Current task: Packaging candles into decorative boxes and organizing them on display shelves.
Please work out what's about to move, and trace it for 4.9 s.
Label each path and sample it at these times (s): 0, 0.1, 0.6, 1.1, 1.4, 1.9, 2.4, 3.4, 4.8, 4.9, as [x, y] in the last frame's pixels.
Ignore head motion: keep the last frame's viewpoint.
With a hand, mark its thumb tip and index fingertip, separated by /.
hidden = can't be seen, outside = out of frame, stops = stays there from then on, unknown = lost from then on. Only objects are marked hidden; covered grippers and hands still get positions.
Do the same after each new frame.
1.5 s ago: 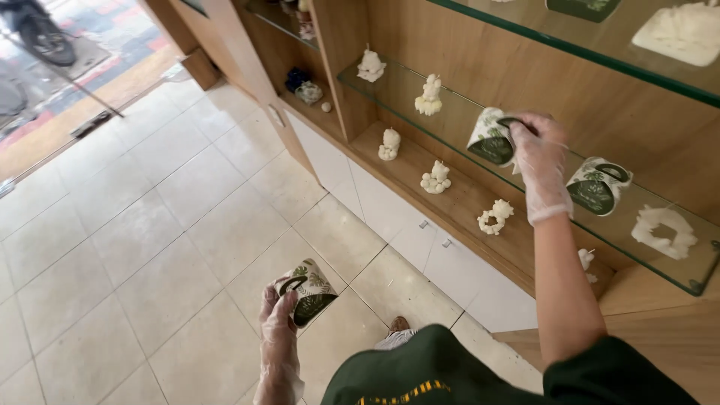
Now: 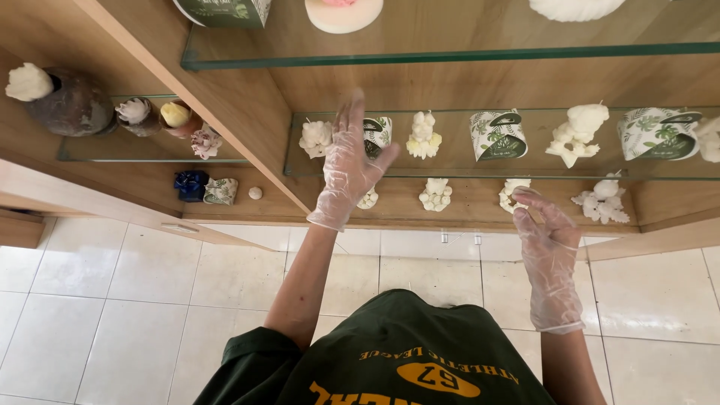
left hand: [390, 141]/[353, 92] [398, 152]/[364, 89] [346, 136]/[302, 104] [325, 138]/[295, 114] [324, 148]/[287, 122] [474, 260]/[482, 237] [613, 280]/[621, 280] outside unknown
right hand: [514, 210]/[517, 197] [509, 211]/[511, 198] [508, 210]/[506, 198] [498, 218]/[495, 205] [506, 237]/[503, 223] [563, 329]/[566, 313] outside outside unknown

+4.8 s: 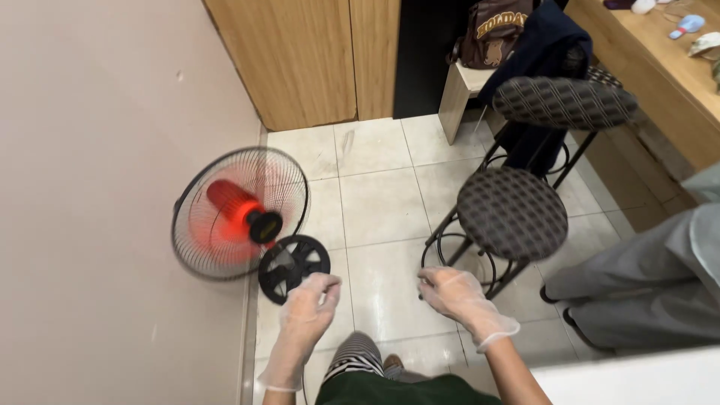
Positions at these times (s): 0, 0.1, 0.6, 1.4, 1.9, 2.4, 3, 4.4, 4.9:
green and white leaf-print gift box: hidden hidden hidden outside outside outside outside [494, 0] [402, 50]
green and white leaf-print gift box: hidden hidden hidden outside outside outside outside outside [461, 46]
woven-seat chair draped with a navy jacket: [546, 70] [546, 70] [546, 70] [565, 62] [574, 109] [582, 113] stops
left hand: [337, 294]/[337, 290] [332, 238]/[333, 234] [370, 44]/[371, 45] outside outside outside outside outside [480, 10]/[481, 10]
right hand: [420, 291]/[420, 279] [405, 238]/[405, 231] [412, 75]/[414, 78] outside [612, 18]/[620, 16] [688, 7]/[698, 16] outside outside [401, 20]/[398, 22]

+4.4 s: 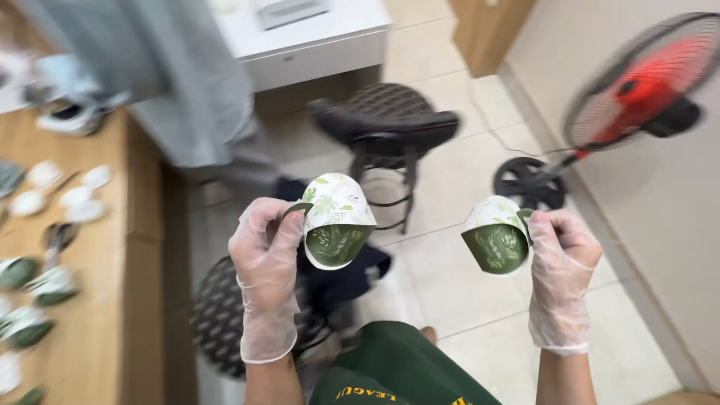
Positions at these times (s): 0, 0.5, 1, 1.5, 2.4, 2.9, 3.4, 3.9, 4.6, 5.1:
green and white leaf-print gift box: [496, 236] [620, 134] outside outside outside outside outside outside outside outside
green and white leaf-print gift box: [335, 222] [529, 93] outside outside outside outside outside outside outside outside
left hand: [301, 208]/[297, 208] [541, 71]/[540, 65] outside outside outside outside outside outside outside outside
right hand: [536, 208]/[533, 215] [661, 112]/[664, 108] outside outside outside outside outside outside outside outside

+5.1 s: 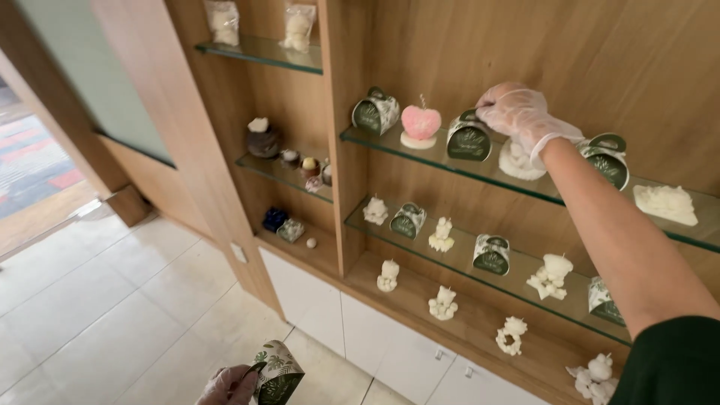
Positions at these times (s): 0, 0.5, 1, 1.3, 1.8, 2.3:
green and white leaf-print gift box: [277, 373] [344, 285] outside outside stops
left hand: [254, 373]/[252, 368] [322, 282]/[321, 277] outside outside outside outside
right hand: [480, 110]/[480, 109] [393, 203]/[399, 137] [492, 170]/[521, 124] [554, 229]/[573, 211] [618, 160]/[656, 109] outside

